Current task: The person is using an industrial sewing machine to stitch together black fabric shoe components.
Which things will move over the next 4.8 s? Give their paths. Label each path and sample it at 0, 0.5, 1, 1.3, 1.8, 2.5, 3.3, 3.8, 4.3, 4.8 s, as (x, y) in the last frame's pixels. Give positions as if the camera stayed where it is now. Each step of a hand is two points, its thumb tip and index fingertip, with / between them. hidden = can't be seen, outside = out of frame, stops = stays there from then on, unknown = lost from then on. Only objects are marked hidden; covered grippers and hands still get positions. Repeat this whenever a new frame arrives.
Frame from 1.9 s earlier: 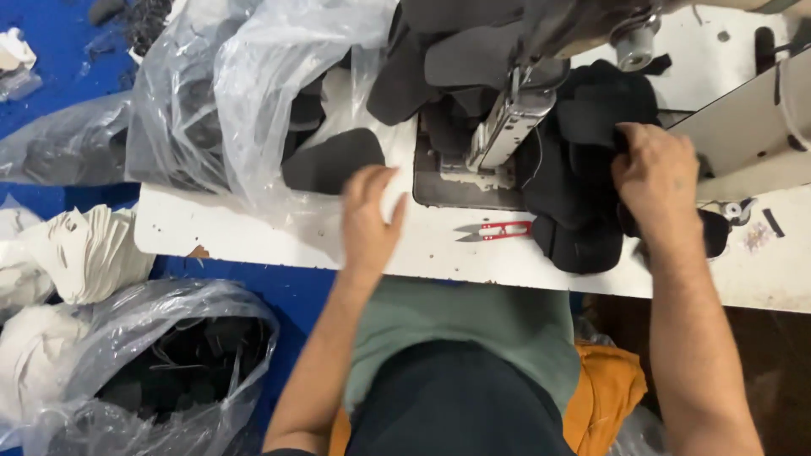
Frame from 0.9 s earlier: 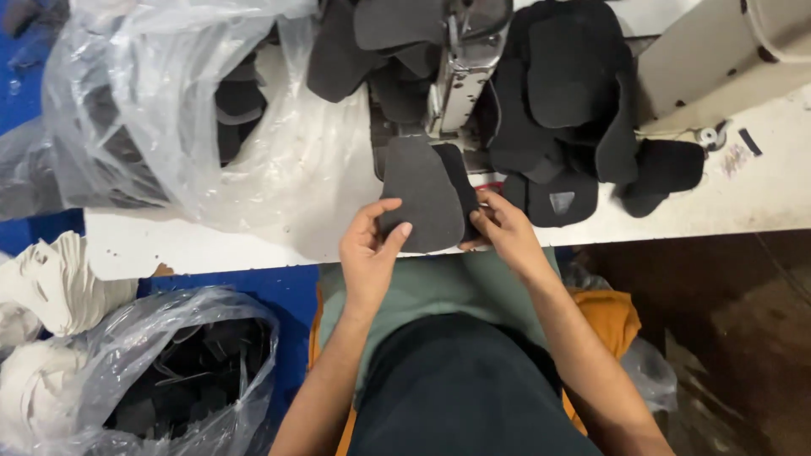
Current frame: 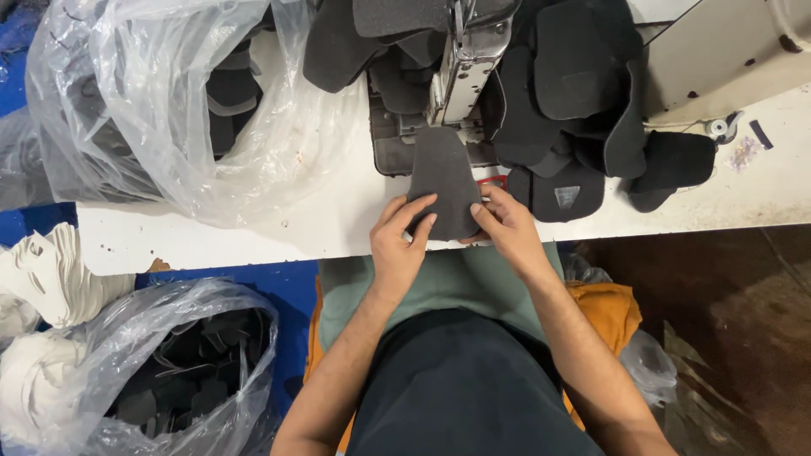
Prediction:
dark grey fabric lining piece: (444, 185) (437, 167) (396, 31) (395, 6) outside (370, 37) (362, 3) (384, 76) (403, 79) (401, 20)
left hand: (433, 216)/(429, 196) (431, 214)/(440, 184) (403, 102)/(404, 34) (396, 80)/(402, 37) (400, 54)/(409, 3) (426, 100)/(412, 52) (430, 50)/(416, 3) (470, 141)/(411, 66) (516, 152)/(440, 68) (490, 128)/(424, 53)
right hand: (475, 205)/(467, 196) (479, 189)/(465, 170) (462, 61)/outside outside outside outside outside outside outside outside

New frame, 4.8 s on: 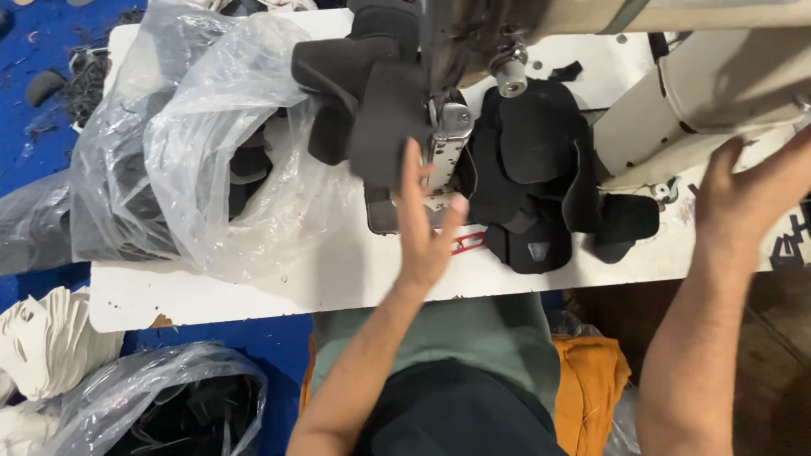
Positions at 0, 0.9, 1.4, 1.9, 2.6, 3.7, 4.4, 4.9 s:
dark grey fabric lining piece: (390, 123) (395, 94) (395, 94) (395, 94) (395, 94) (395, 94) (395, 94) hidden
grey fabric lining piece: hidden (270, 161) (317, 214) (316, 212) (405, 226) (421, 239) (403, 199) (399, 117)
black fabric shoe tongue with logo: (537, 137) (607, 139) (491, 239) (425, 247) (444, 247) hidden hidden hidden
left hand: (459, 196)/(408, 142) (298, 195)/(294, 196) (307, 236)/(307, 225) (316, 239)/(315, 230) (368, 239)/(373, 229) (420, 266)/(410, 238) (409, 244)/(406, 207) (397, 160)/(397, 114)
right hand: (734, 142)/(810, 106) (657, 184)/(650, 170) (522, 272)/(526, 249) (456, 264)/(451, 249) (454, 262)/(451, 247) (448, 258)/(446, 250) (448, 217)/(443, 190) (445, 138)/(475, 81)

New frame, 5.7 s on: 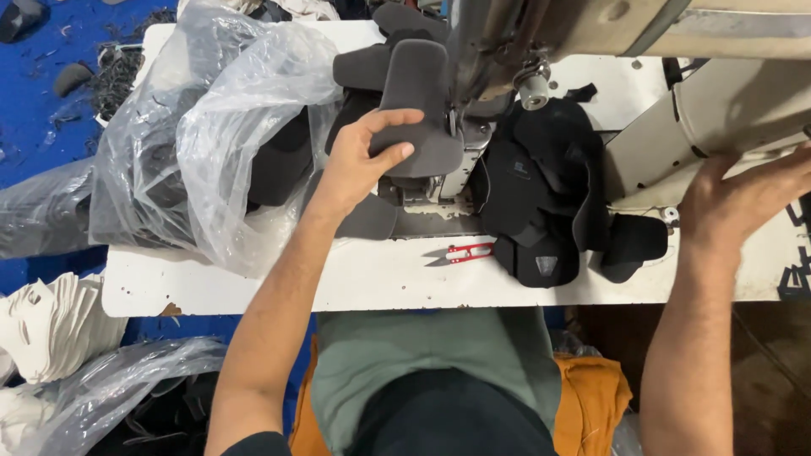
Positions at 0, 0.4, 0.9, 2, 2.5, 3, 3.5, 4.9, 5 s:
grey fabric lining piece: (419, 108) (400, 100) (396, 139) (399, 114) (389, 136) (389, 145) (419, 163) (413, 126) (413, 126)
grey fabric lining piece: (365, 217) (365, 217) (365, 217) (365, 217) (365, 217) (365, 217) (365, 217) (334, 155) (346, 152)
left hand: (410, 153)/(417, 120) (415, 147)/(410, 111) (430, 180)/(418, 145) (418, 149)/(407, 93) (415, 168)/(411, 135) (447, 197)/(415, 146) (500, 236)/(445, 168) (399, 160)/(400, 135) (396, 187)/(389, 155)
right hand: (734, 169)/(807, 133) (739, 180)/(803, 140) (734, 179)/(790, 138) (566, 142)/(560, 116) (734, 169)/(749, 139) (742, 178)/(771, 137) (739, 177)/(759, 142) (481, 142)/(480, 118) (480, 125)/(477, 106)

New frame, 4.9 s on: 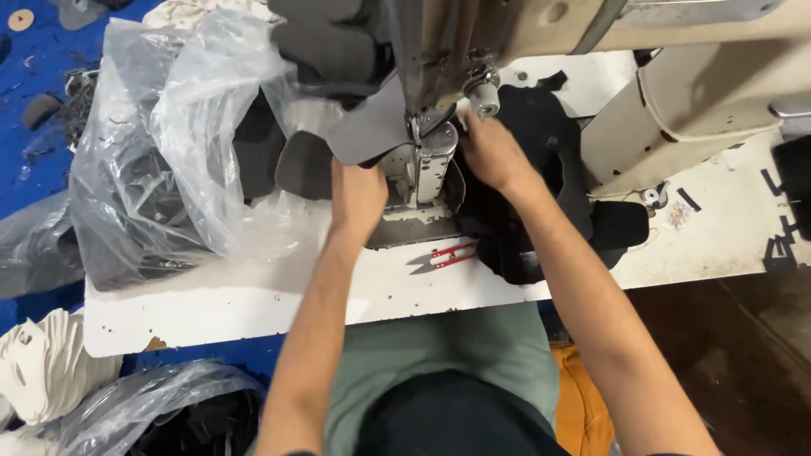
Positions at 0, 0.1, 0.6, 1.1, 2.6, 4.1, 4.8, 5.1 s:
grey fabric lining piece: (308, 166) (320, 162) (343, 201) (333, 229) (412, 242) (373, 123) (364, 184) (362, 168)
black fabric shoe tongue: hidden (527, 125) (539, 132) (522, 245) hidden hidden hidden hidden
left hand: (377, 165)/(377, 139) (376, 192)/(366, 161) (346, 205)/(341, 169) (321, 240)/(309, 224) (416, 282)/(418, 255) (382, 162)/(388, 129) (409, 212)/(396, 179) (406, 189)/(394, 157)
right hand: (460, 140)/(458, 116) (458, 123)/(454, 104) (545, 103)/(544, 98) (546, 262)/(555, 245) (454, 257)/(444, 239) (734, 165)/(802, 129) (711, 166)/(766, 149) (723, 146)/(770, 109)

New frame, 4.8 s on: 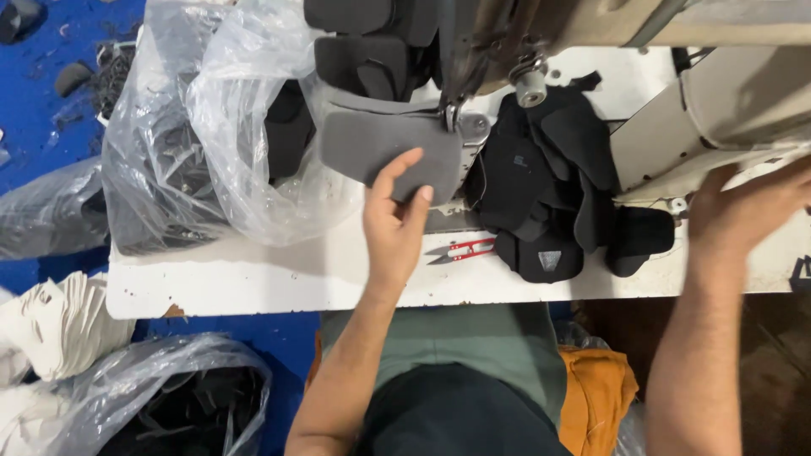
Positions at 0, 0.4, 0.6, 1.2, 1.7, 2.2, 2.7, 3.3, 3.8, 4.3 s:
grey fabric lining piece: (390, 152) (390, 136) (385, 122) (389, 140) (410, 173) (404, 146) (425, 86) (392, 105) stops
dark grey fabric lining piece: (289, 130) (289, 130) (289, 130) (289, 130) (289, 130) (289, 130) (289, 130) (268, 117) (343, 194) (329, 194)
black fabric shoe tongue: (580, 139) (580, 139) (580, 139) (580, 139) (580, 139) (580, 139) (580, 139) (540, 127) (531, 185) (539, 183)
left hand: (429, 188)/(417, 154) (428, 164)/(417, 132) (426, 152)/(416, 121) (443, 193)/(406, 139) (494, 236)/(436, 168) (481, 207)/(435, 147) (420, 110)/(408, 66) (284, 156)/(272, 131) (372, 239)/(362, 207) (363, 216)/(320, 164)
right hand: (740, 155)/(801, 136) (756, 133)/outside (764, 126)/outside (755, 149)/outside (752, 140)/(797, 112) (756, 139)/outside (647, 140)/(666, 114) (603, 144)/(592, 135) (518, 219)/(520, 184) (532, 215)/(569, 155)

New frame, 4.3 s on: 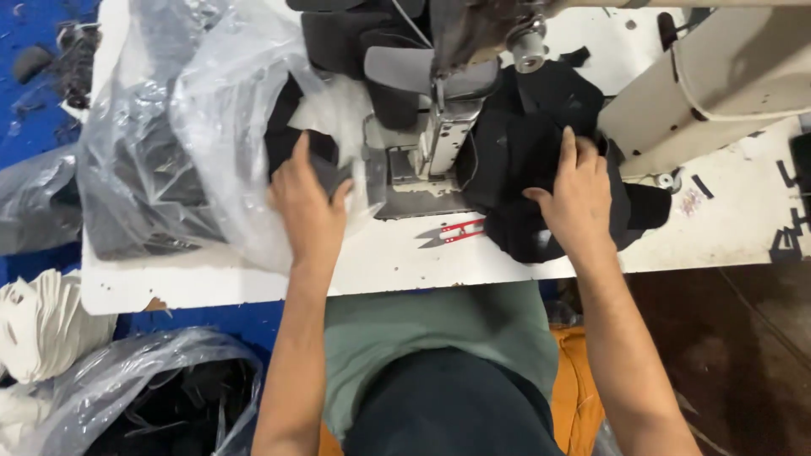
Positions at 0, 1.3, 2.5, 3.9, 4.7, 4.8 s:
dark grey fabric lining piece: (323, 171) (420, 223) (400, 128) (389, 48) (377, 103) (377, 102)
left hand: (357, 196)/(312, 140) (409, 254)/(408, 240) (408, 173)/(403, 131) (395, 95)/(396, 52) (418, 137)/(403, 99) (418, 135)/(403, 96)
right hand: (530, 192)/(569, 129) (454, 238)/(442, 227) (445, 142)/(460, 85) (756, 127)/(786, 88) (750, 121)/(803, 78) (751, 121)/(802, 79)

